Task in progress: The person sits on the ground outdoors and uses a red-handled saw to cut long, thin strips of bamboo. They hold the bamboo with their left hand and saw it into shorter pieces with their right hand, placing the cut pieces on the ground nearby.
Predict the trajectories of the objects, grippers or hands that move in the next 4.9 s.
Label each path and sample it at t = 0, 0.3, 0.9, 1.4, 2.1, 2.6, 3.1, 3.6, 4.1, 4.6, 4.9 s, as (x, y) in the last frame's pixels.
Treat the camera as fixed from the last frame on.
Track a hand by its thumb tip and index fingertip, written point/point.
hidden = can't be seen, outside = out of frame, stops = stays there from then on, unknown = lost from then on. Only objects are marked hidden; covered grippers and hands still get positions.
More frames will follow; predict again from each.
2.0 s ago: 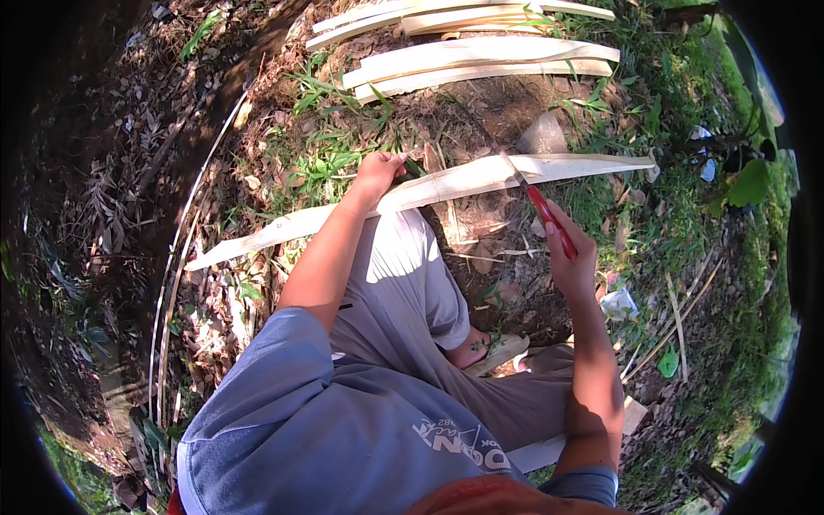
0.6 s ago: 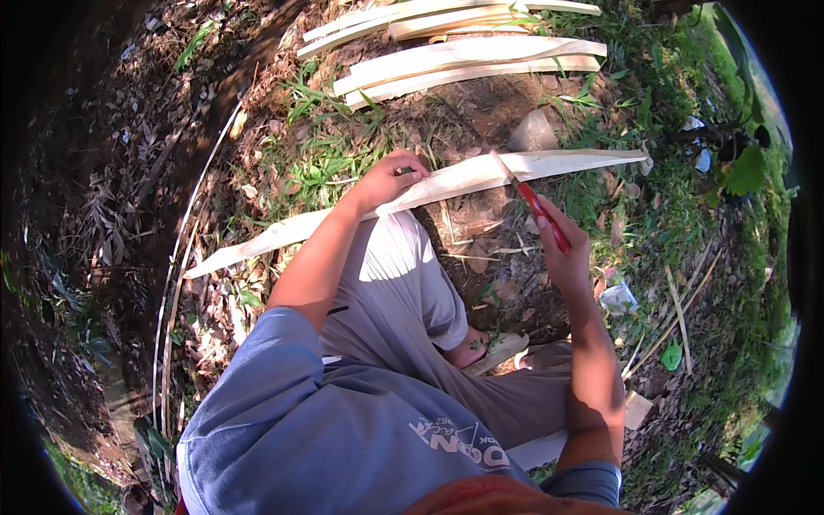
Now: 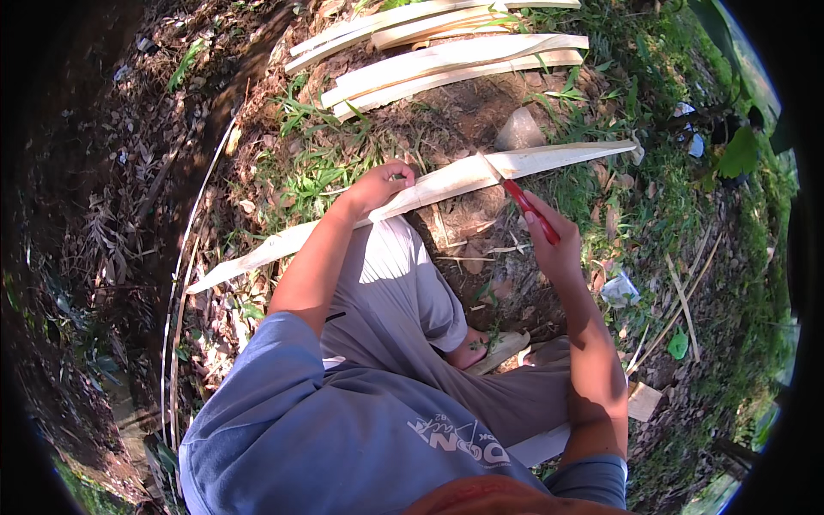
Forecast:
red-handled hand saw: (500, 178) (500, 178) (501, 177) (499, 177) (498, 177) (502, 176) (498, 168) (504, 161) (505, 165) (494, 171) (506, 172)
long pale tapered bamboo strip: (406, 200) (406, 199) (404, 199) (404, 199) (405, 198) (406, 197) (371, 210) stops
left hand: (411, 184)/(411, 188) (414, 180)/(416, 184) (408, 171)/(413, 175) (414, 181)/(411, 182) (408, 180)/(405, 182) (408, 170)/(404, 186) (426, 176)/(421, 181) (434, 173)/(431, 173) (349, 157)/(354, 166) (195, 198)/(192, 207) (304, 183)/(285, 187)
right hand: (528, 216)/(528, 194) (529, 216)/(529, 194) (529, 214)/(529, 192) (529, 215)/(530, 192) (526, 215)/(527, 193) (530, 214)/(531, 192) (543, 207)/(538, 190) (562, 206)/(557, 188) (554, 207)/(550, 191) (539, 209)/(533, 193) (543, 212)/(543, 195)

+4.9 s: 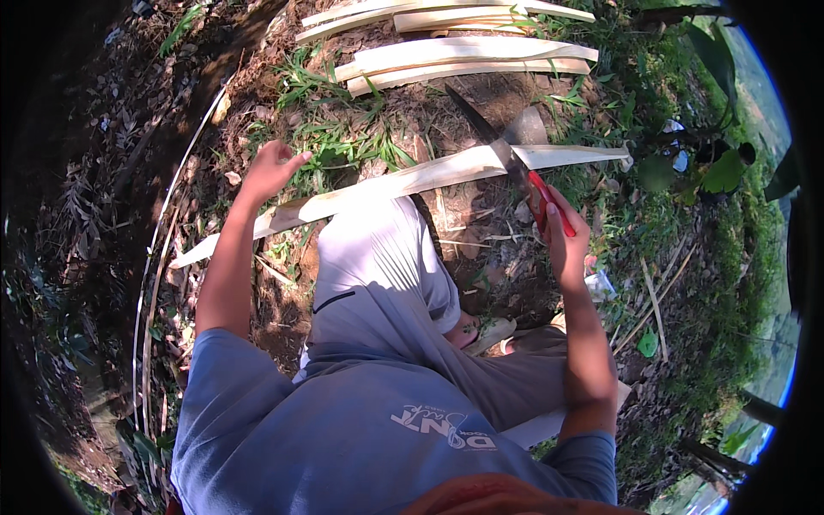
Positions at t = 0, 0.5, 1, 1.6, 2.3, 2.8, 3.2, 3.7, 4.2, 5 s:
red-handled hand saw: (518, 165) (458, 207) (464, 234) (456, 216) (462, 249) (458, 223) (466, 267) (460, 253) (462, 251) (450, 196)
left hand: (310, 155)/(286, 159) (419, 200)/(406, 176) (414, 196)/(407, 177) (407, 196)/(405, 184) (403, 195)/(402, 181) (403, 197)/(402, 175) (405, 197)/(405, 179) (402, 193)/(394, 172) (411, 192)/(397, 173) (398, 188)/(395, 176)
right hand: (550, 205)/(549, 189) (482, 264)/(492, 240) (491, 297)/(501, 274) (481, 277)/(489, 255) (484, 323)/(496, 297) (474, 279)/(485, 257) (483, 352)/(496, 329) (482, 339)/(492, 313) (486, 333)/(498, 307) (480, 247)/(486, 226)

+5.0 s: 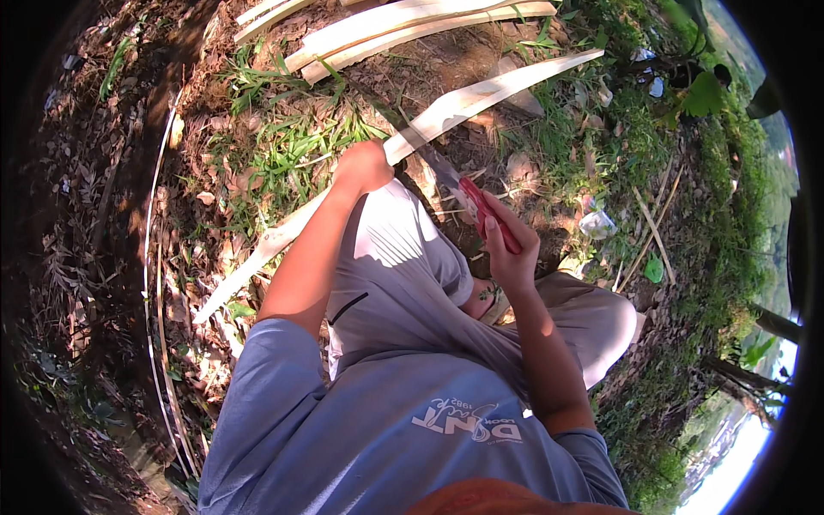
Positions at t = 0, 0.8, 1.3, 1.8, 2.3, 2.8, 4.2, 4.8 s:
red-handled hand saw: (444, 170) (436, 164) (411, 142) (425, 162) (403, 190) (393, 178) (405, 171) (446, 200)
long pale tapered bamboo strip: (366, 167) (370, 163) (367, 167) (376, 166) (366, 203) (356, 209) (360, 197) (355, 192)
left hand: (382, 168)/(376, 156) (402, 165)/(380, 143) (383, 162)/(381, 155) (397, 172)/(396, 167) (385, 209)/(370, 196) (382, 200)/(366, 184) (390, 182)/(363, 187) (384, 182)/(361, 179)
right hand: (487, 219)/(488, 195) (477, 214)/(478, 188) (442, 188)/(440, 161) (452, 213)/(456, 186) (432, 252)/(436, 214) (427, 232)/(427, 199) (461, 217)/(455, 183) (529, 270)/(524, 239)

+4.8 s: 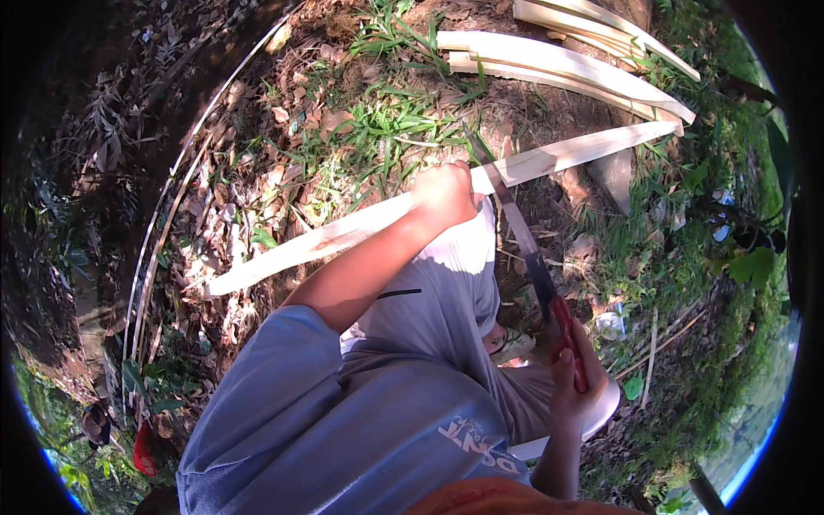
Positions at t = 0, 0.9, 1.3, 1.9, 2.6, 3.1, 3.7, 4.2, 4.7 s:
red-handled hand saw: (529, 251) (538, 280) (485, 147) (528, 215) (536, 249) (491, 150) (493, 155) (545, 274) (499, 169)
right hand: (565, 347)/(574, 319) (563, 376)/(577, 349) (514, 199)/(520, 176) (574, 294)/(577, 269) (575, 329)/(581, 301) (519, 230)/(524, 207) (521, 215)/(527, 191) (569, 348)/(579, 318) (533, 244)/(536, 222)

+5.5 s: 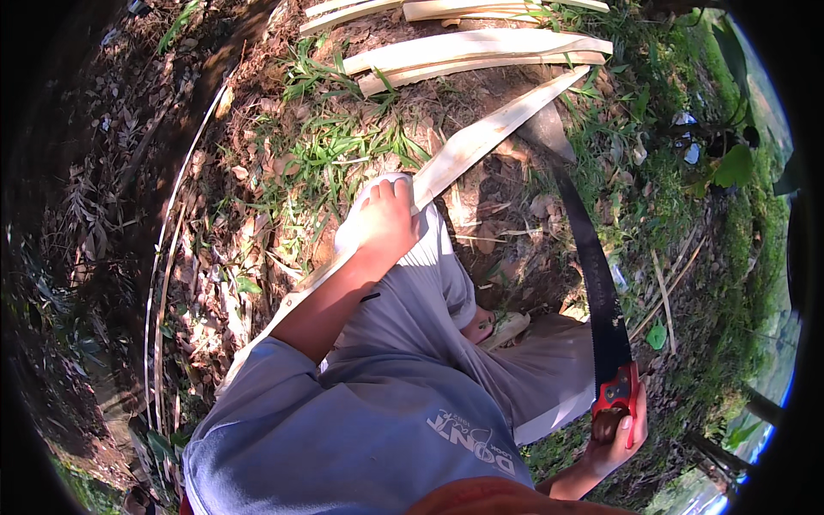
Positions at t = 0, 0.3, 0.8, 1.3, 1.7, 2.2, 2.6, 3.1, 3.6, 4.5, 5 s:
red-handled hand saw: (603, 309) (504, 223) (392, 145) (400, 149) (432, 174) (495, 252) (420, 164) (443, 187) (497, 257) (460, 211) (485, 245)
left hand: (411, 220)/(398, 193) (423, 214)/(400, 193) (415, 212)/(403, 190) (420, 213)/(409, 194) (426, 210)/(400, 188) (422, 223)/(389, 186) (422, 216)/(394, 182) (424, 218)/(396, 183) (420, 222)/(395, 187) (417, 217)/(394, 184) (414, 216)/(392, 183)
right hand: (630, 418)/(637, 384) (575, 293)/(569, 263) (442, 173)/(439, 158) (450, 192)/(448, 172) (488, 225)/(485, 203) (556, 333)/(557, 302) (466, 212)/(463, 187) (497, 243)/(494, 218) (556, 334)/(557, 307) (508, 270)/(505, 242) (537, 320)/(542, 294)

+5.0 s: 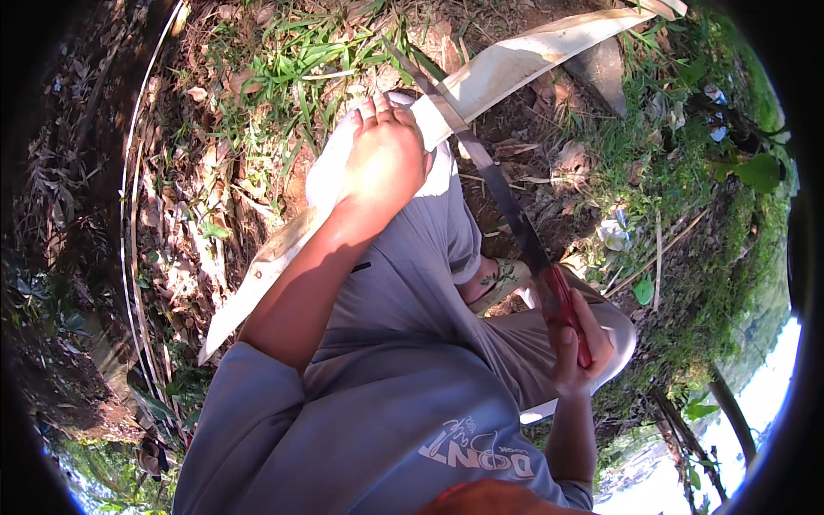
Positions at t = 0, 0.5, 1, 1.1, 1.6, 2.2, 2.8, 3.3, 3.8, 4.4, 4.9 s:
red-handled hand saw: (512, 212) (419, 92) (526, 231) (509, 186) (444, 96) (509, 206) (528, 234) (422, 80) (529, 236) (475, 154) (488, 260)
long pale tapered bamboo strip: (384, 154) (387, 142) (389, 148) (389, 148) (387, 144) (388, 147) (384, 148) (388, 129) (389, 145) (388, 142) (375, 139)
right hand: (562, 327)/(573, 292) (482, 180)/(485, 140) (578, 356)/(587, 320) (561, 305)/(574, 266) (502, 184)/(505, 148) (566, 304)/(571, 270) (581, 333)/(589, 306) (475, 162)/(478, 127) (571, 336)/(582, 306) (525, 236)/(530, 206) (509, 359)/(526, 330)

